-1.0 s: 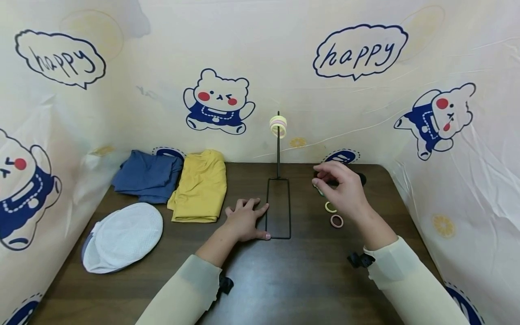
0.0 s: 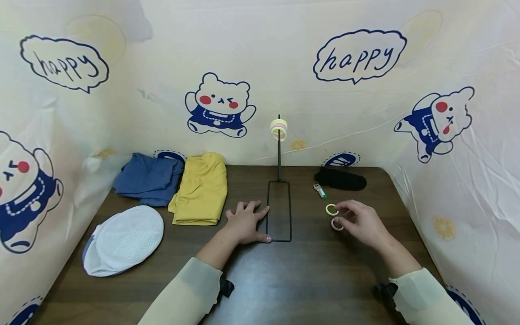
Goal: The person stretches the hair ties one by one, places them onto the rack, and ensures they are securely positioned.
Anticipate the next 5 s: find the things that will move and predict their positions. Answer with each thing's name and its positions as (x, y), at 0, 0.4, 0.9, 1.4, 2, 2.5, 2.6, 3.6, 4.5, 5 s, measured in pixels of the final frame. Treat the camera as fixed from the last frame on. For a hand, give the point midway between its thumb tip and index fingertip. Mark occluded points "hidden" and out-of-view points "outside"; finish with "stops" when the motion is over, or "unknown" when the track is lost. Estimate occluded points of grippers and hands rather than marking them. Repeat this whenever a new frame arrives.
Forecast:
pink hair tie: (337, 224) (337, 224) (338, 223) (336, 221) (325, 215) (316, 207) (315, 205) (294, 189) (283, 177) (282, 160)
right hand: (328, 214) (330, 223) (334, 225) (334, 223) (322, 217) (314, 210) (313, 209) (294, 193) (282, 179) (280, 165)

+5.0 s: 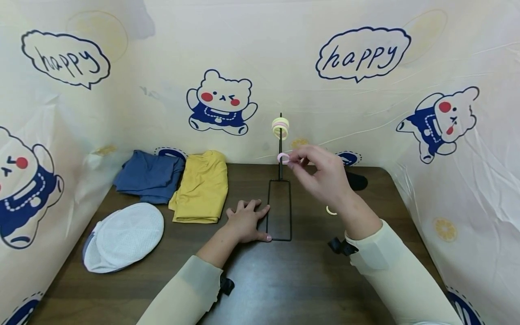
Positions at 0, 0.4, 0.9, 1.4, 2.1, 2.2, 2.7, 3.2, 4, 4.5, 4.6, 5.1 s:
pink hair tie: (284, 158) (283, 140) (281, 134) stops
yellow hair tie: (331, 210) (331, 210) (331, 210) (331, 210) (331, 210) (331, 210) (331, 210) (331, 210) (332, 207) (328, 195) (326, 193) (309, 189)
right hand: (281, 163) (278, 148) (278, 143) (298, 161) (316, 188) (317, 190) (323, 202) (326, 208) (326, 204) (323, 195) (321, 194) (306, 190)

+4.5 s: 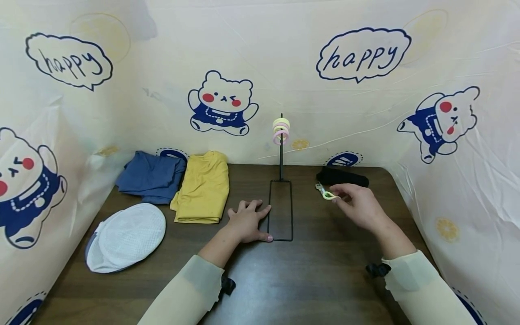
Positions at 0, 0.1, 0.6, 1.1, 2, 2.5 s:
yellow hair tie: (329, 195) (327, 193) (310, 189) (300, 182) (283, 171) (281, 147)
right hand: (324, 195) (322, 194) (306, 190) (298, 184) (279, 173) (278, 151)

